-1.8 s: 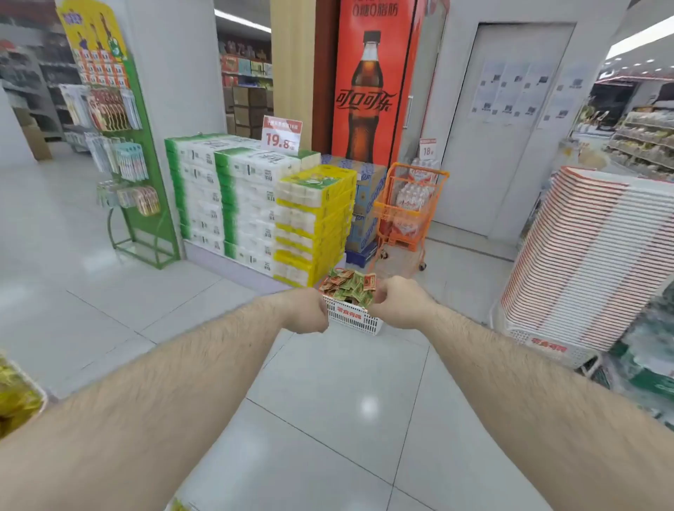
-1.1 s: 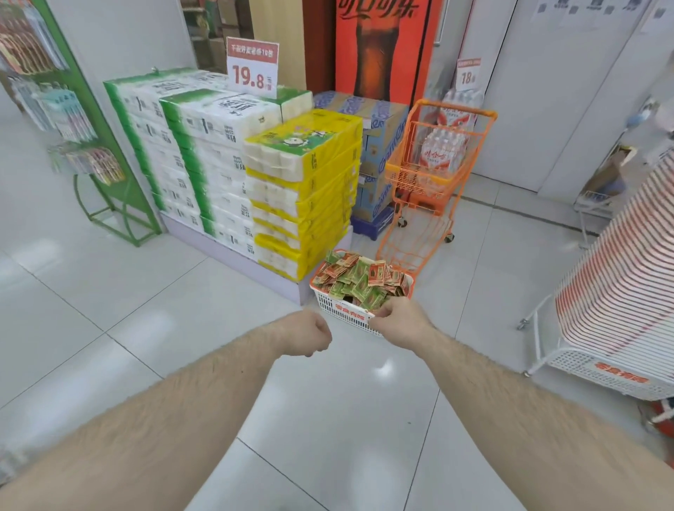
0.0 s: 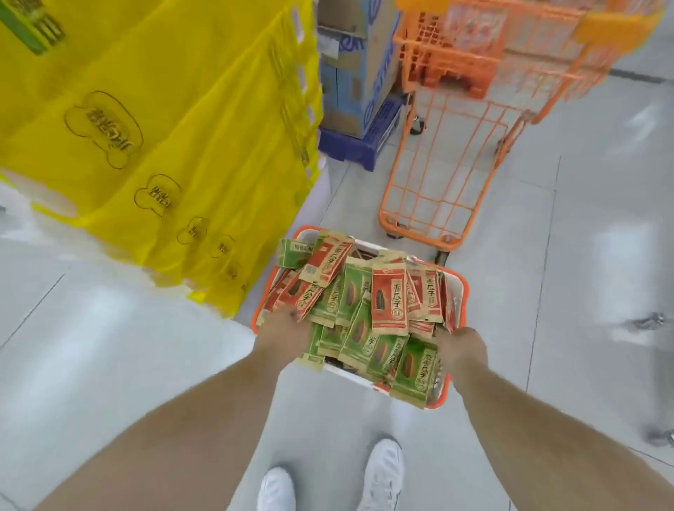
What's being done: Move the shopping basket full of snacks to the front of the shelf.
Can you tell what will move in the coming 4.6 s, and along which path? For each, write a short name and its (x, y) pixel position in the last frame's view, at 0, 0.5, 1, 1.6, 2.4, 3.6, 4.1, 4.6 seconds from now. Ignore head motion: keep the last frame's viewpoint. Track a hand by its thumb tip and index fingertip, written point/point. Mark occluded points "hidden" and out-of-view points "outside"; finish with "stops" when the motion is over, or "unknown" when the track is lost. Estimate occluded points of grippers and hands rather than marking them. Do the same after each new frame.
white shopping basket with orange rim, full of snacks: (361, 314) (365, 318) (355, 313) (361, 315) (413, 349) hidden hidden hidden
red sunflower seed packet: (298, 295) (298, 295) (293, 293) (296, 292) (385, 260) hidden hidden hidden
red sunflower seed packet: (390, 298) (390, 298) (381, 295) (387, 299) (450, 372) hidden hidden hidden
left hand: (307, 322)/(305, 322) (286, 271)/(260, 279) (255, 308)/(245, 339) (308, 329)/(322, 341) (359, 301)/(348, 318) unknown
right hand: (439, 334)/(444, 340) (433, 310)/(455, 340) (394, 242)/(408, 245) (363, 262)/(381, 262) (478, 314)/(495, 336) unknown

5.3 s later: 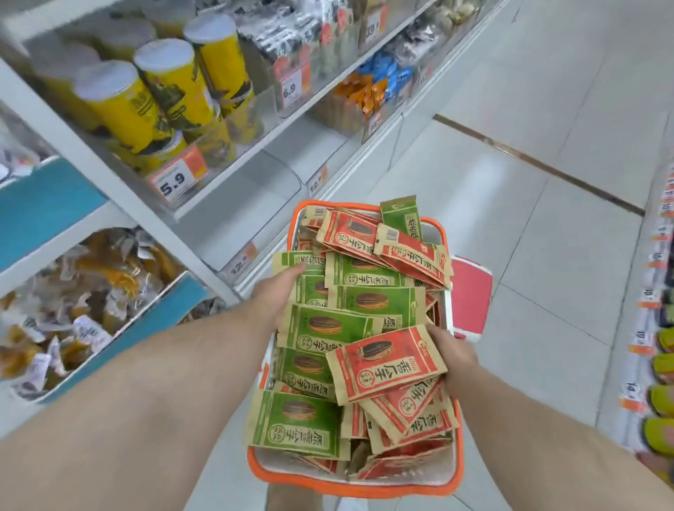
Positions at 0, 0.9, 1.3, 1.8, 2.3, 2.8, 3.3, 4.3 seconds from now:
white shopping basket with orange rim, full of snacks: (361, 346) (360, 252) (362, 258) (362, 256) stops
red sunflower seed packet: (352, 236) (371, 201) (371, 208) (372, 207) (371, 208) (375, 192) (375, 192) (372, 200)
red sunflower seed packet: (385, 362) (362, 270) (361, 273) (358, 270) (352, 273) (359, 256) stops
red sunflower seed packet: hidden (375, 277) (376, 282) (373, 279) (365, 289) (371, 277) stops
left hand: (309, 257)/(287, 274) (344, 207)/(337, 218) (345, 217)/(342, 225) (342, 216)/(341, 220) (348, 218)/(340, 209) (361, 223)/(355, 216) (356, 217)/(348, 214) (351, 205)/(344, 205)
right hand: (416, 325)/(422, 345) (385, 256)/(389, 274) (384, 259)/(389, 275) (385, 259)/(390, 275) (379, 256)/(380, 274) (391, 224)/(390, 231) (399, 210)/(399, 216) (374, 206)/(382, 202)

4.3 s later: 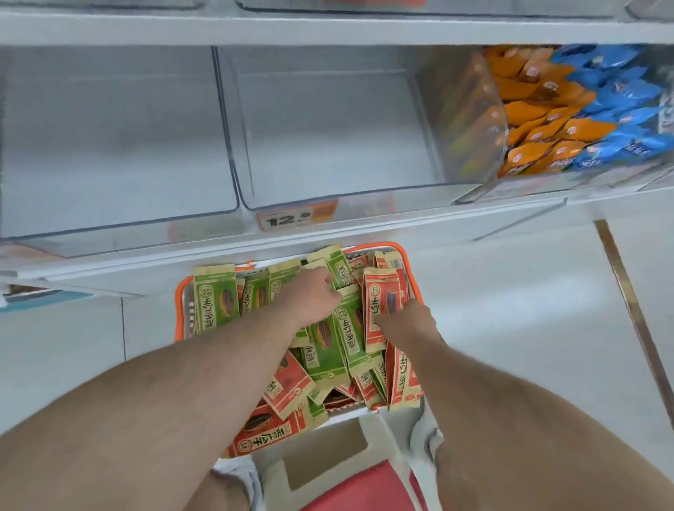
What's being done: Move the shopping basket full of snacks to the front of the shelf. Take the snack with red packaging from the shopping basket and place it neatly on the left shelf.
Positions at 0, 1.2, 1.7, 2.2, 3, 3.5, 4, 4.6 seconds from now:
red sunflower seed packet: (382, 308) (319, 281) (307, 298) (280, 295) (87, 158) (20, 66) outside outside
left hand: (335, 293)/(334, 277) (322, 270)/(317, 268) (311, 293)/(308, 278) (262, 303)/(260, 293) outside outside outside outside
right hand: (378, 318)/(398, 318) (330, 298)/(307, 258) (321, 315)/(301, 260) (289, 295)/(287, 292) (109, 167)/(118, 176) (50, 80)/(43, 85) outside/(5, 69) outside/(0, 75)

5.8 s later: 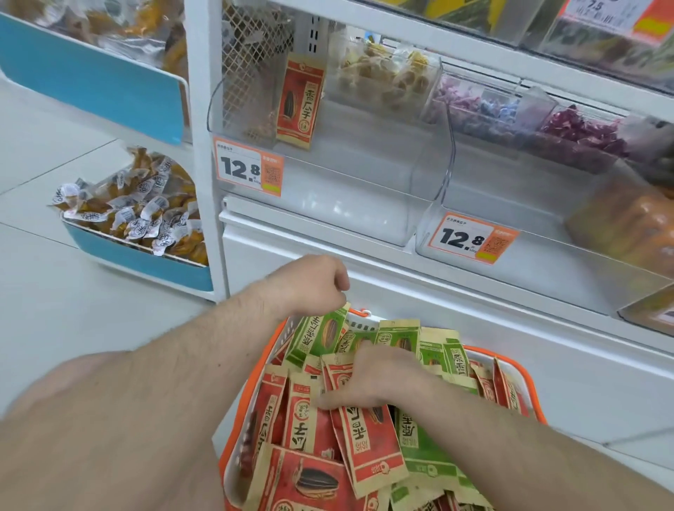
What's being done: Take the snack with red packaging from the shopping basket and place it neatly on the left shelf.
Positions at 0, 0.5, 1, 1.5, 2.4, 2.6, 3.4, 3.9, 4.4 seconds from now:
red sunflower seed packet: (363, 424) (341, 307) (354, 186) (331, 126) (292, 99) (292, 100) (286, 149) stops
left hand: (337, 294)/(348, 289) (360, 309)/(362, 306) (341, 202)/(349, 192) (262, 110)/(262, 119) (265, 140)/(281, 146) (264, 138)/(281, 147) (286, 158)/(291, 153) (309, 276)/(317, 279) (319, 294)/(326, 294)
right hand: (311, 402)/(361, 374) (341, 345)/(336, 234) (376, 203)/(377, 206) (351, 134)/(347, 130) (298, 119)/(298, 118) (297, 123)/(299, 119) (343, 110)/(332, 103) (320, 361)/(323, 360) (299, 399)/(328, 389)

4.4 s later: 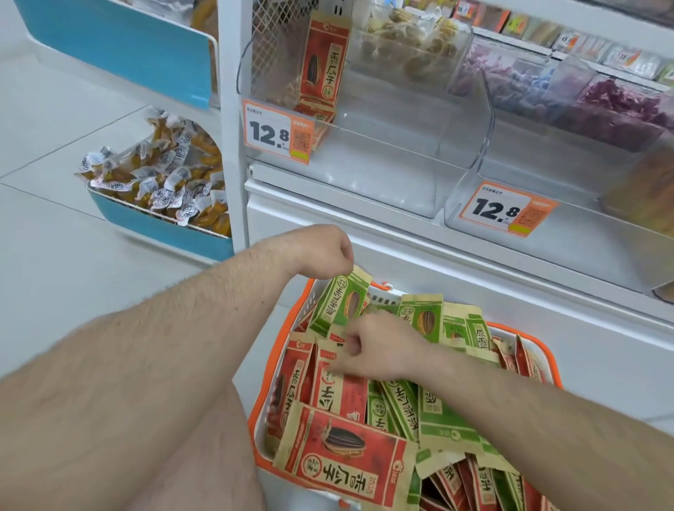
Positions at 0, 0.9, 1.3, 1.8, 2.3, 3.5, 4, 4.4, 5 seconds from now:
red sunflower seed packet: (313, 118) (313, 118) (313, 118) (313, 118) (308, 114) (323, 68) (322, 66) (319, 60) outside
red sunflower seed packet: (345, 455) (394, 340) (391, 212) (380, 110) (256, 21) (234, 17) (234, 19) (233, 15) (298, 48)
left hand: (347, 264)/(353, 265) (388, 331)/(381, 321) (361, 233)/(367, 223) (356, 161)/(361, 153) (239, 50)/(242, 66) (228, 55)/(241, 62) (228, 52)/(242, 60) (226, 48)/(237, 57) (271, 52)/(267, 53)
right hand: (327, 365)/(355, 357) (390, 320)/(398, 317) (449, 192)/(474, 183) (391, 124)/(386, 151) (318, 113)/(323, 116) (320, 76)/(337, 77) (319, 74)/(325, 85) (321, 75)/(328, 83) (320, 73)/(320, 69)

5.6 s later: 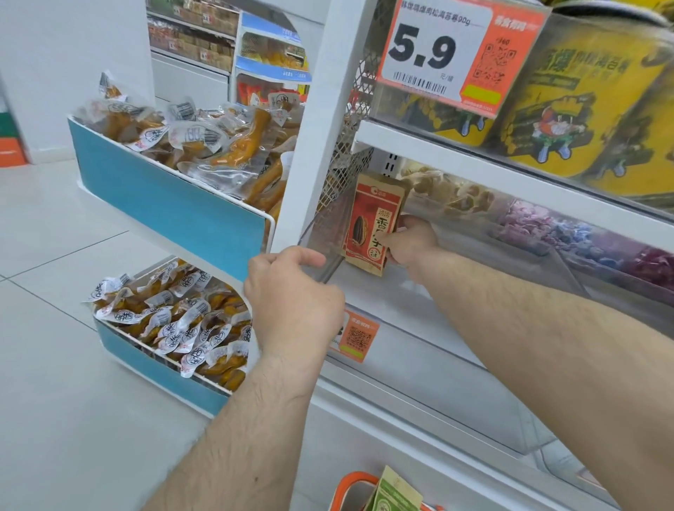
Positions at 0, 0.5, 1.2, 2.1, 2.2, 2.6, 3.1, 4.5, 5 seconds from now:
left hand: (313, 289)/(324, 254) (317, 283)/(326, 252) (321, 284)/(325, 252) (322, 277)/(322, 248) (348, 273)/(354, 253) (424, 404)/(433, 395) outside outside/(473, 488) (341, 303)/(333, 288)
right hand: (376, 232)/(382, 224) (376, 237)/(398, 231) (377, 224)/(387, 232) (386, 224)/(404, 235) (396, 231)/(407, 236) (473, 411)/(490, 434) outside outside (505, 310)/(511, 306)

